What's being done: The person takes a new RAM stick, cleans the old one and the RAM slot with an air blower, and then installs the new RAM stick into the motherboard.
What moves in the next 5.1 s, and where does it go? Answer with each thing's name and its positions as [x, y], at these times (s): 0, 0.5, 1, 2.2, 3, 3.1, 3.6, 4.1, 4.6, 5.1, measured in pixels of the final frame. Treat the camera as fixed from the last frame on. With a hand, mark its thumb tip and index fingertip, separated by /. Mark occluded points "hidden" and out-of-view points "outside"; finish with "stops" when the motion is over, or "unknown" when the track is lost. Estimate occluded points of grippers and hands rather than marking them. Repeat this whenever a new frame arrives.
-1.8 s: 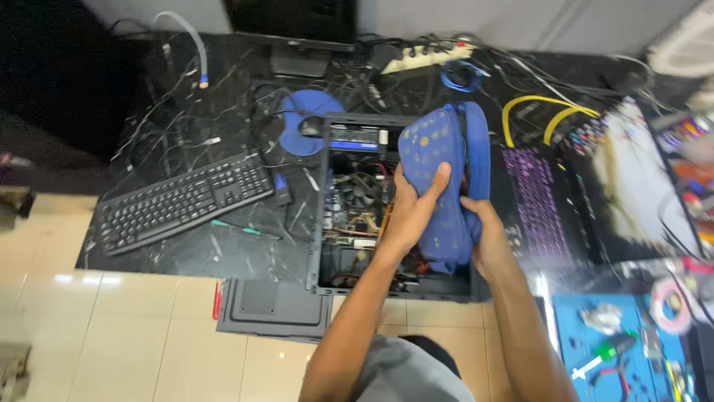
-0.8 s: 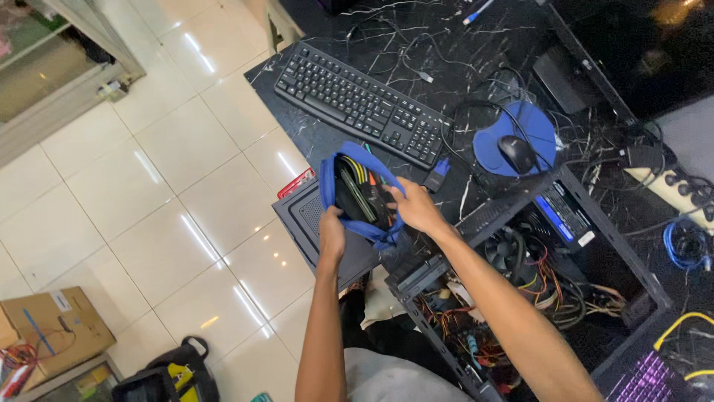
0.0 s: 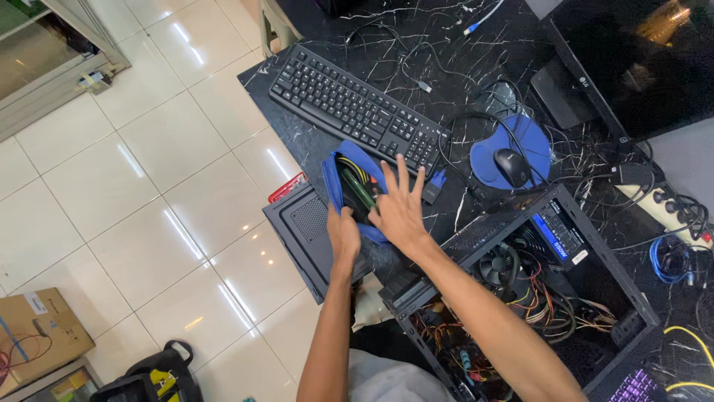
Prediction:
blue zippered pouch: [357, 190] [354, 194] [350, 190] [361, 209] [353, 193] stops
green RAM stick: hidden hidden hidden [376, 198] [383, 185] [388, 188] [399, 192] [412, 195] [410, 200] [412, 209]
stack of green RAM sticks: [358, 190] [357, 192] [355, 189] [374, 186] [380, 175] [384, 179] [392, 186] [400, 192] [398, 194] [404, 200]
left hand: [350, 213]/[338, 199] [357, 215]/[331, 194] [354, 218]/[328, 196] [355, 206]/[328, 177] [391, 203]/[378, 172] [394, 200]/[376, 172] [400, 206]/[396, 174] [406, 205]/[415, 177] [402, 205]/[412, 177] [411, 214]/[415, 174]
right hand: [375, 215]/[384, 210] [364, 220]/[375, 208] [363, 220]/[371, 210] [395, 208]/[389, 199] [402, 216]/[404, 208] [404, 214]/[406, 209] [411, 222]/[407, 217] [432, 224]/[423, 218] [422, 228]/[430, 219] [421, 241]/[430, 227]

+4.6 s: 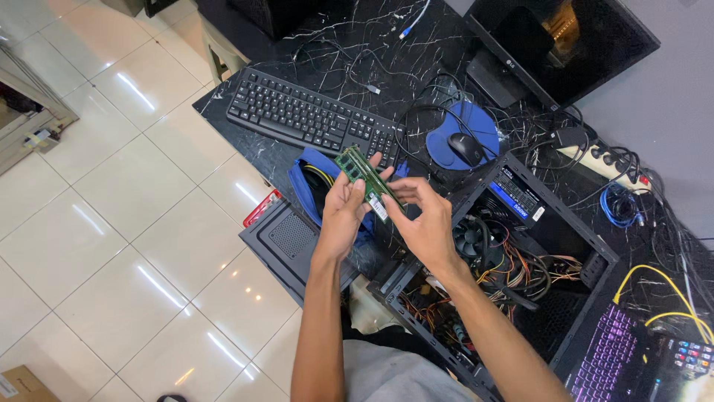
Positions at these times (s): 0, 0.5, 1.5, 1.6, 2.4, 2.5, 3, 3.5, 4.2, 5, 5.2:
blue zippered pouch: [318, 188] [318, 188] [318, 188] [318, 188] [318, 188] [318, 188] [318, 188] [318, 188] [328, 193] [349, 206] [349, 206]
green RAM stick: [370, 179] [374, 185] [379, 186] [381, 185] [379, 178] [380, 176] [403, 181] [387, 190] [447, 219] [556, 270] [554, 263]
stack of green RAM sticks: [363, 182] [368, 187] [375, 188] [377, 187] [370, 181] [372, 179] [373, 187] [323, 194] hidden hidden hidden
left hand: [365, 185]/[369, 159] [373, 189]/[371, 155] [373, 183]/[372, 153] [376, 184]/[373, 153] [364, 181]/[354, 162] [366, 180]/[358, 162] [363, 182]/[367, 164] [333, 207]/[307, 196] [367, 209]/[354, 189] [550, 254]/[535, 238] [547, 249]/[531, 235]
right hand: [386, 202]/[392, 191] [387, 213]/[393, 198] [395, 212]/[394, 200] [401, 211]/[398, 200] [399, 203]/[396, 199] [401, 204]/[399, 198] [415, 203]/[413, 197] [398, 211]/[395, 205] [458, 240]/[452, 233] [573, 288]/[561, 282] [577, 286]/[563, 280]

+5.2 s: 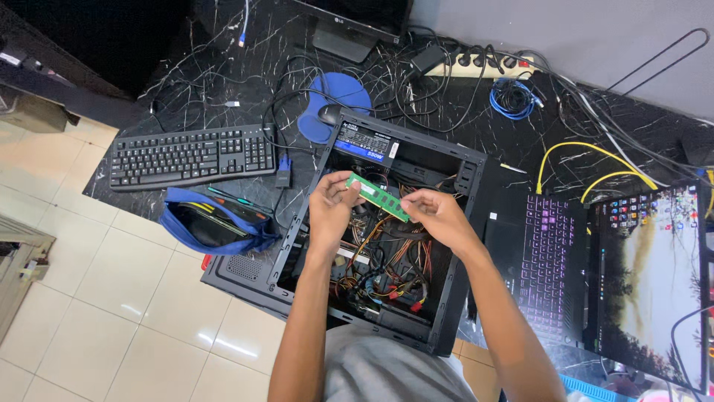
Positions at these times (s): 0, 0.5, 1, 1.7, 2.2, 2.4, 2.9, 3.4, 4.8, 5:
green RAM stick: [378, 197] [388, 166] [386, 148] [385, 145] [390, 182] [400, 189] [388, 200] [378, 209] stops
left hand: [358, 188]/[351, 180] [365, 189]/[356, 180] [394, 249]/[391, 219] [390, 267]/[370, 231] [372, 244]/[363, 228] [356, 229]/[357, 209] [358, 240]/[352, 244] [361, 231]/[353, 233] [362, 233]/[355, 230] [367, 229]/[359, 227]
right hand: [404, 208]/[400, 207] [417, 178]/[415, 177] [409, 160]/[411, 161] [406, 159]/[413, 156] [414, 206]/[416, 197] [429, 204]/[426, 196] [415, 193]/[411, 196] [398, 198]/[397, 201] [389, 202]/[386, 203] [387, 202]/[384, 200]

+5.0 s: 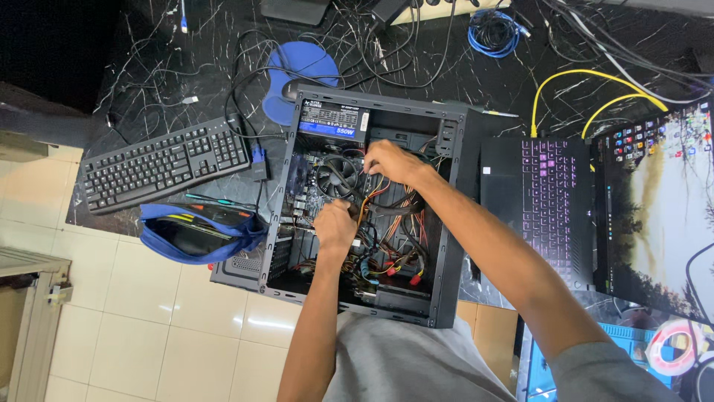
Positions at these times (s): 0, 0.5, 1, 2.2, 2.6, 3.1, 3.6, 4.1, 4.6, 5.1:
left hand: [351, 210]/[341, 209] [349, 215]/[347, 214] [357, 218]/[348, 211] [351, 211]/[346, 212] [351, 208]/[344, 214] [353, 221]/[347, 219] [353, 221]/[350, 220] [353, 222]/[347, 225] [355, 222]/[347, 219] [350, 224]/[344, 212]
right hand: [364, 179]/[360, 178] [364, 171]/[356, 164] [358, 174]/[362, 162] [364, 164]/[364, 156] [363, 170]/[360, 163] [361, 167]/[359, 162] [361, 164]/[359, 161] [362, 162]/[359, 162] [360, 168]/[357, 163] [359, 174]/[357, 166]

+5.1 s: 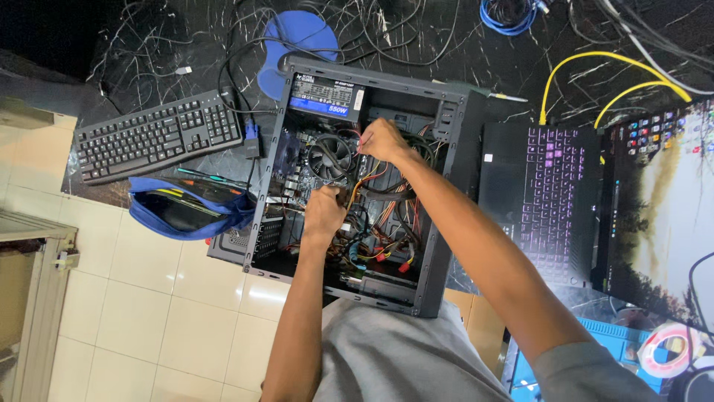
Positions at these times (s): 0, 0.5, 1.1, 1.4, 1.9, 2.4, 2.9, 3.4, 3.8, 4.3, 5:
left hand: [344, 208]/[337, 195] [342, 199]/[335, 194] [342, 202]/[334, 197] [340, 199]/[334, 202] [348, 210]/[334, 198] [348, 211]/[333, 203] [347, 204]/[333, 204] [342, 201]/[335, 199] [338, 198]/[321, 196] stops

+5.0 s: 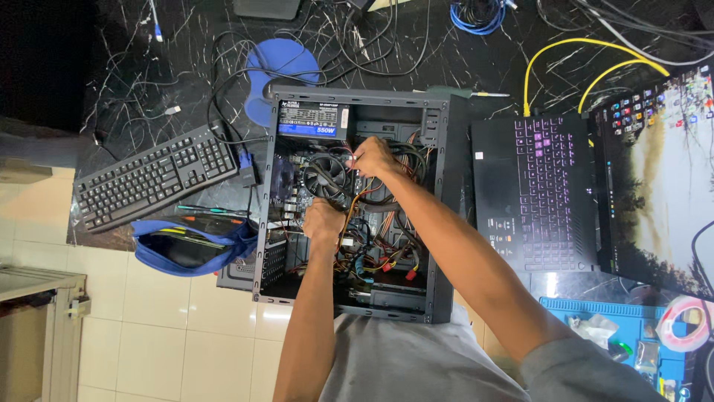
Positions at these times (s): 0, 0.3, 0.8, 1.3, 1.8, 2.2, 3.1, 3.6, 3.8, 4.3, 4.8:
left hand: [335, 210]/[322, 211] [336, 213]/[323, 212] [335, 214]/[323, 215] [331, 213]/[321, 212] [336, 215]/[326, 213] [338, 213]/[326, 214] [338, 212]/[324, 211] [330, 206]/[324, 210] [333, 209]/[331, 210] [337, 219]/[333, 214] [236, 148]/[245, 141]
right hand: [339, 169]/[349, 160] [345, 170]/[349, 159] [343, 167]/[349, 160] [344, 169]/[349, 159] [344, 169]/[349, 161] [344, 171]/[349, 162] [345, 174]/[350, 164] [341, 171]/[348, 164] [343, 172]/[347, 164] [350, 169]/[352, 158] [297, 123]/[293, 116]

